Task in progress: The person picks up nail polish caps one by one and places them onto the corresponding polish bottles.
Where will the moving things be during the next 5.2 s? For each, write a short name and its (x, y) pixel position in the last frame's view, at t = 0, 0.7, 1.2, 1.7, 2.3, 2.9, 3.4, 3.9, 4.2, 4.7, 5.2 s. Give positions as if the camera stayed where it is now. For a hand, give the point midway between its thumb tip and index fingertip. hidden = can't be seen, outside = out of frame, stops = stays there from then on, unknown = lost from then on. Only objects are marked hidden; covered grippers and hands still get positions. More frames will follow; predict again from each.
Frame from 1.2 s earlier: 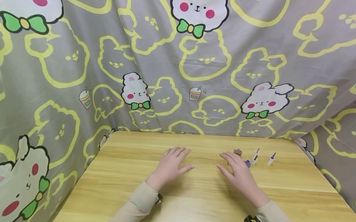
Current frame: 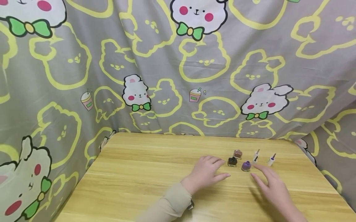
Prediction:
left hand: (229, 170) (245, 167) (248, 165) (249, 166) (251, 168) (252, 169) (254, 170) (255, 170) (255, 172) (254, 174) (251, 177)
right hand: (254, 171) (270, 165) (280, 161) (279, 162) (274, 160) (273, 160) (272, 162) (272, 162) (272, 162) (273, 163) (273, 167)

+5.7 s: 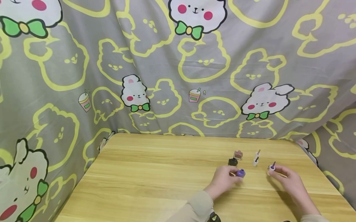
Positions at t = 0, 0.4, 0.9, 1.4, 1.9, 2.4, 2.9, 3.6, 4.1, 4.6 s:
purple nail polish bottle: (240, 174) (231, 173) (221, 172) (208, 167) (199, 165) (196, 164) (195, 162) (197, 164) (198, 166) (198, 167)
white cap with purple brush: (271, 168) (268, 170) (256, 172) (239, 172) (225, 167) (218, 162) (214, 159) (217, 158) (216, 161) (214, 163)
left hand: (244, 177) (235, 177) (224, 176) (211, 170) (201, 168) (197, 168) (197, 166) (198, 167) (200, 170) (201, 171)
right hand: (271, 171) (267, 174) (254, 175) (239, 175) (225, 170) (218, 164) (214, 160) (217, 160) (216, 163) (214, 165)

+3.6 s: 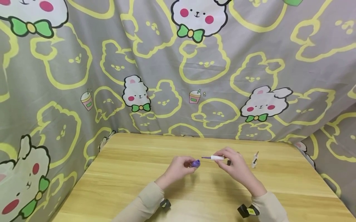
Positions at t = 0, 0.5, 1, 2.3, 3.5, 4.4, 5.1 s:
purple nail polish bottle: (196, 164) (197, 166) (197, 167) (200, 172) stops
white cap with purple brush: (216, 158) (215, 161) (213, 163) (208, 167) (207, 164) stops
left hand: (197, 167) (199, 170) (200, 171) (203, 176) stops
right hand: (216, 160) (215, 163) (213, 165) (207, 169) (209, 165) (207, 160) (208, 164)

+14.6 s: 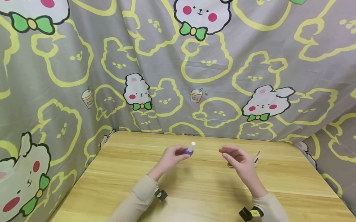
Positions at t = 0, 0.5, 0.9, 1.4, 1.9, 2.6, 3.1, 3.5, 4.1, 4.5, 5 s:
purple nail polish bottle: (189, 152) (179, 146) (173, 145) (168, 146) stops
white cap with purple brush: (192, 146) (181, 140) (175, 139) (168, 140) stops
left hand: (190, 154) (180, 147) (175, 147) (169, 148) (166, 149) (166, 148) (167, 147) (167, 147) (163, 145) (161, 147) (165, 146)
right hand: (225, 152) (241, 152) (250, 156) (256, 164) (260, 166) (264, 164) (267, 162) (267, 163) (263, 161) (260, 163) (257, 163)

